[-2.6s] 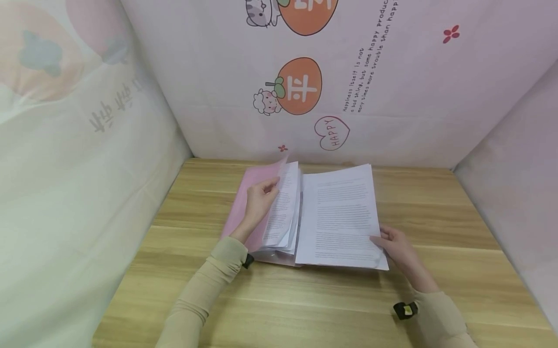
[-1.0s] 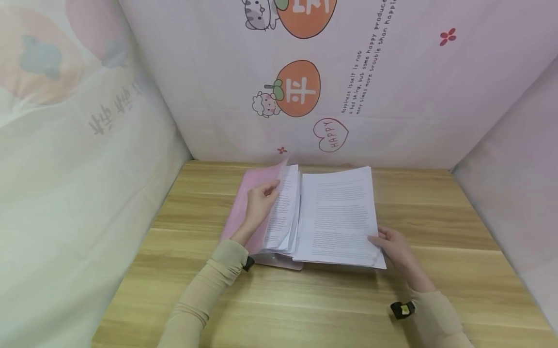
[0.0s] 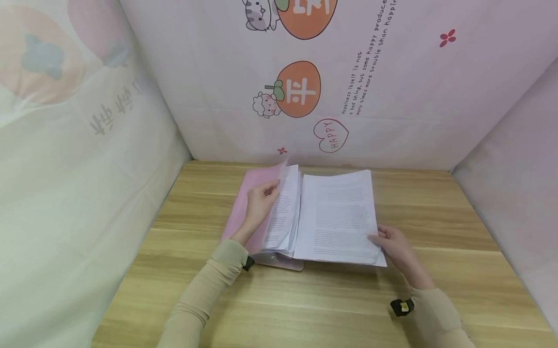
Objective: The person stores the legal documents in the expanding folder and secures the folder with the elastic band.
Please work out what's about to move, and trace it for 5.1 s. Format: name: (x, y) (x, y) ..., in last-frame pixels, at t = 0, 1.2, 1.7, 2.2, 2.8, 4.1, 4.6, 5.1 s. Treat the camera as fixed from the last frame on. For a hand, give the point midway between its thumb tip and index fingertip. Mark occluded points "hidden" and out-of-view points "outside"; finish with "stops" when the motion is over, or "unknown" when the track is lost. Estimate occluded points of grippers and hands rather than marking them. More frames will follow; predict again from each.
printed white documents: (338, 217) (329, 212) (327, 212) (324, 211) (328, 212) (328, 206) (326, 208) (327, 202)
right hand: (373, 231) (364, 226) (360, 224) (357, 222) (361, 223) (361, 216) (358, 218) (360, 212)

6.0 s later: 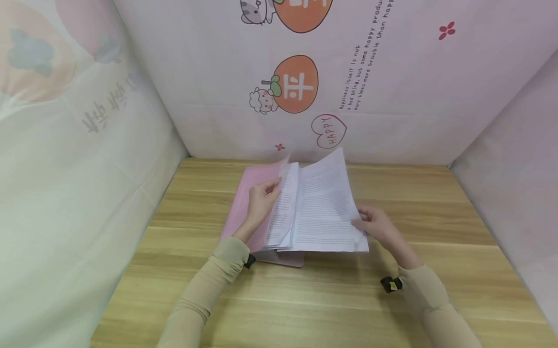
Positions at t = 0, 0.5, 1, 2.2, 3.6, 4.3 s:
right hand: (356, 215) (362, 218) (361, 211) (344, 203) (349, 208) (352, 211)

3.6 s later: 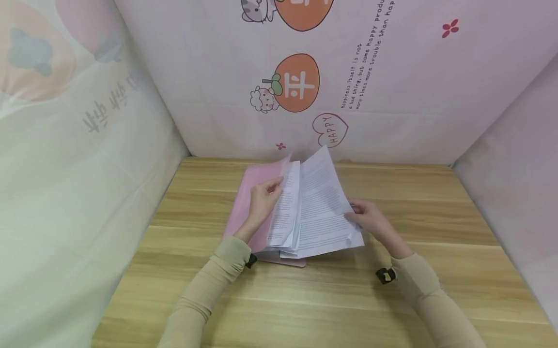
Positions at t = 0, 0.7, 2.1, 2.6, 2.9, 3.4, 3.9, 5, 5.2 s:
right hand: (350, 208) (353, 211) (352, 212) (350, 215) (350, 215) (351, 215) (351, 215) (340, 215) (338, 215)

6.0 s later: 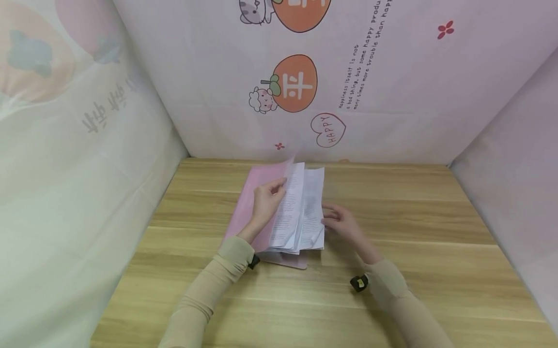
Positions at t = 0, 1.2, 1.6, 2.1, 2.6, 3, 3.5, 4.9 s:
left hand: (289, 183) (292, 183) (292, 183) (292, 183) (292, 183) (294, 184) (301, 190) (313, 221)
right hand: (327, 213) (316, 213) (310, 213) (312, 215) (306, 216) (304, 218) (317, 219) (334, 221)

